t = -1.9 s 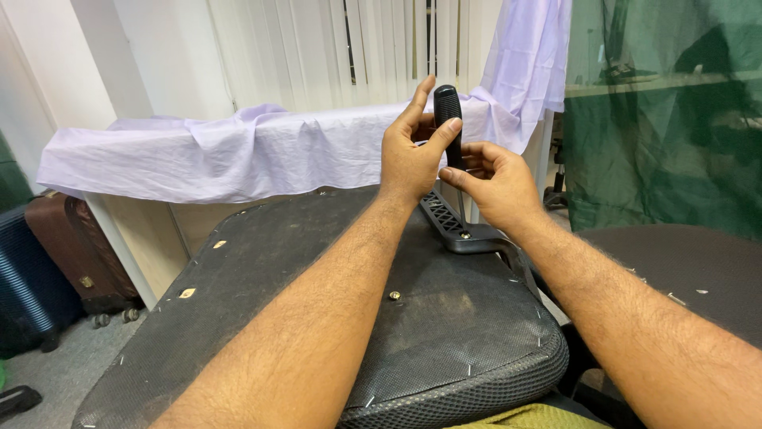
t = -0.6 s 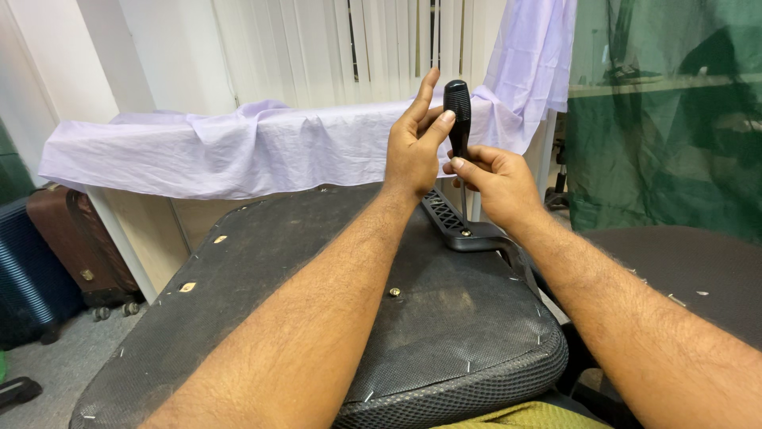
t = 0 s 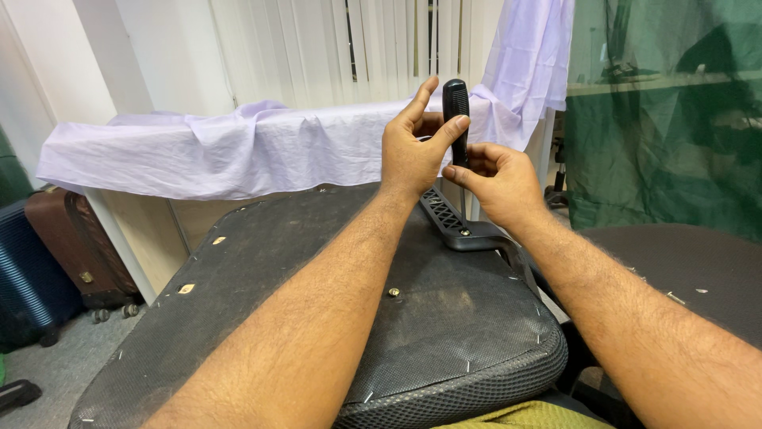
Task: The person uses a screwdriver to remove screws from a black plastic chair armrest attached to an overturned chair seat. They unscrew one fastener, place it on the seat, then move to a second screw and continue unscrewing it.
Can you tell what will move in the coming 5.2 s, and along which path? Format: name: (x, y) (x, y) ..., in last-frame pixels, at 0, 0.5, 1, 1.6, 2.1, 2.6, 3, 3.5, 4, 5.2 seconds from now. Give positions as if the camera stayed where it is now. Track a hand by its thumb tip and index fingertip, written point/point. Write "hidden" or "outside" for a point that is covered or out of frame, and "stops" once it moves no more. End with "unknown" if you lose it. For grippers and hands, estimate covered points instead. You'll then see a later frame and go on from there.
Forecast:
left hand: (465, 122)/(435, 79) (449, 120)/(438, 73) (465, 125)/(439, 80) (463, 125)/(446, 73) (455, 117)/(441, 68) (467, 122)/(451, 73) (460, 118)/(439, 63) (475, 125)/(455, 69) (462, 119)/(453, 71) (466, 119)/(448, 70)
right hand: (451, 171)/(453, 156) (456, 165)/(446, 163) (450, 170)/(454, 157) (454, 166)/(453, 149) (455, 162)/(449, 150) (452, 167)/(457, 146) (455, 161)/(449, 148) (455, 168)/(460, 147) (462, 159)/(454, 152) (460, 166)/(461, 149)

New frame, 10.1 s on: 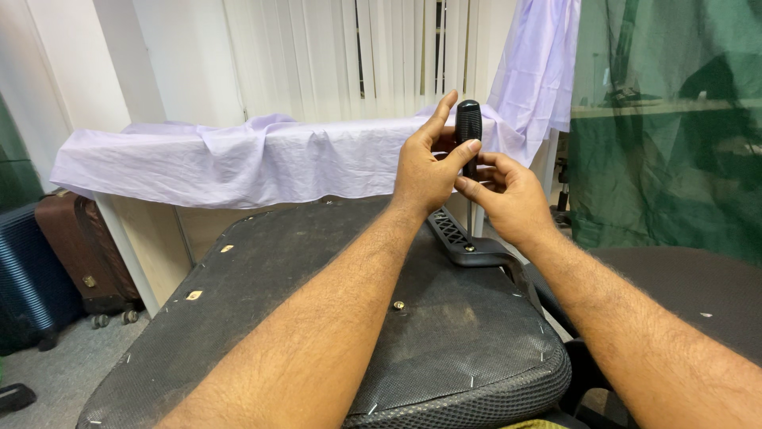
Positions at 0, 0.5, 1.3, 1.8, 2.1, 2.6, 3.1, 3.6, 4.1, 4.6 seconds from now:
right hand: (463, 181)/(468, 162) (458, 184)/(465, 163) (461, 185)/(460, 169) (462, 183)/(463, 169) (467, 180)/(460, 167) (462, 182)/(460, 170) (465, 176)/(452, 173) (464, 181)/(459, 173) (460, 188)/(470, 165) (471, 177)/(458, 171)

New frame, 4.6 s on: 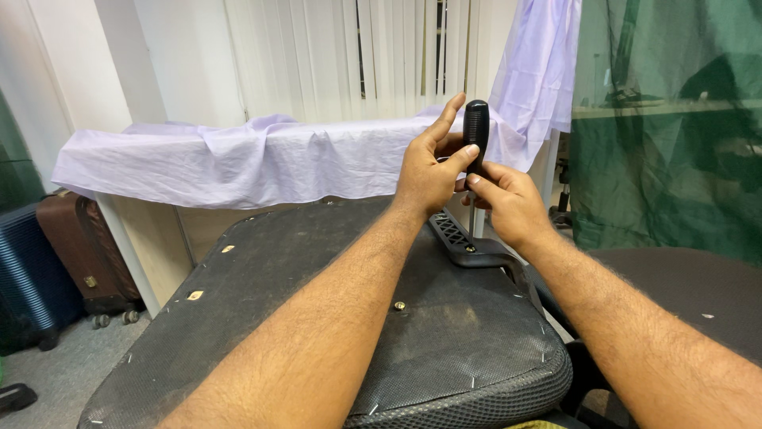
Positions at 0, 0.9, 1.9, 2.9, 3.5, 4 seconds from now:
right hand: (473, 177)/(459, 171) (471, 172)/(461, 167) (460, 191)/(472, 168) (459, 187)/(473, 165) (466, 180)/(472, 157) (467, 179)/(469, 156)

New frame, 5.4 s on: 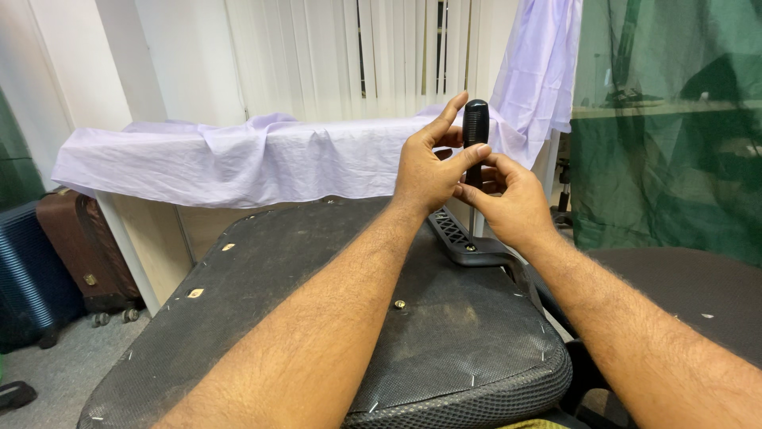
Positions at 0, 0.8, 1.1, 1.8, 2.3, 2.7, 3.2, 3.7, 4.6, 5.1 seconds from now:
left hand: (488, 150)/(466, 94) (487, 149)/(465, 98) (487, 151)/(452, 96) (484, 150)/(454, 91) (471, 149)/(458, 92) (484, 151)/(476, 110) (475, 144)/(457, 112) (449, 129)/(470, 129) (455, 239)/(446, 221) (456, 188)/(453, 176)
right hand: (456, 186)/(466, 162) (459, 185)/(465, 167) (455, 191)/(469, 178) (456, 190)/(470, 168) (466, 181)/(458, 169) (460, 192)/(460, 183) (459, 180)/(459, 175) (468, 194)/(465, 184) (472, 175)/(474, 179) (489, 172)/(466, 169)

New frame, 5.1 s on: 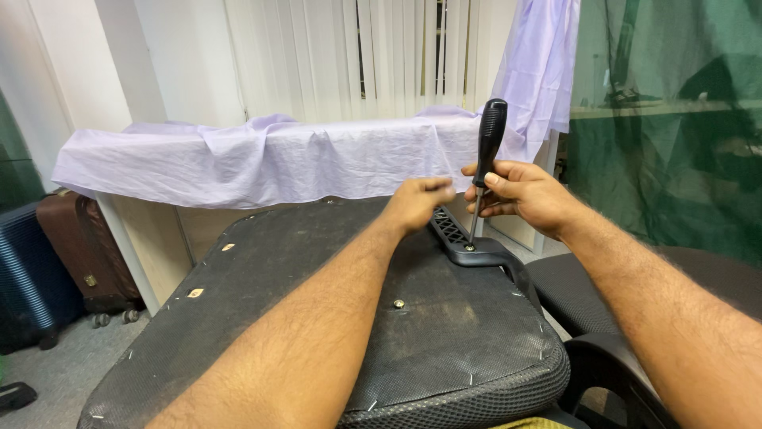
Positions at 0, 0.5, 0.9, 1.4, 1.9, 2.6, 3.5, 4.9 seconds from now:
black-handled screwdriver: (482, 170) (474, 172) (466, 172) (400, 168) (404, 178) (414, 181) (406, 197) (402, 217)
metal screw: (470, 248) (470, 248) (470, 248) (469, 248) (470, 249) (467, 249) (451, 274) (649, 296)
left hand: (457, 191)/(455, 179) (483, 139)/(464, 98) (473, 139)/(457, 97) (385, 137)/(365, 125) (392, 147)/(373, 134) (405, 149)/(396, 136) (390, 163)/(387, 159) (385, 188)/(390, 190)
right hand: (490, 175)/(467, 172) (468, 185)/(464, 172) (471, 178)/(456, 185) (468, 240)/(467, 244) (467, 246)/(474, 251) (468, 241)/(469, 242) (464, 264)/(462, 266) (656, 299)/(656, 302)

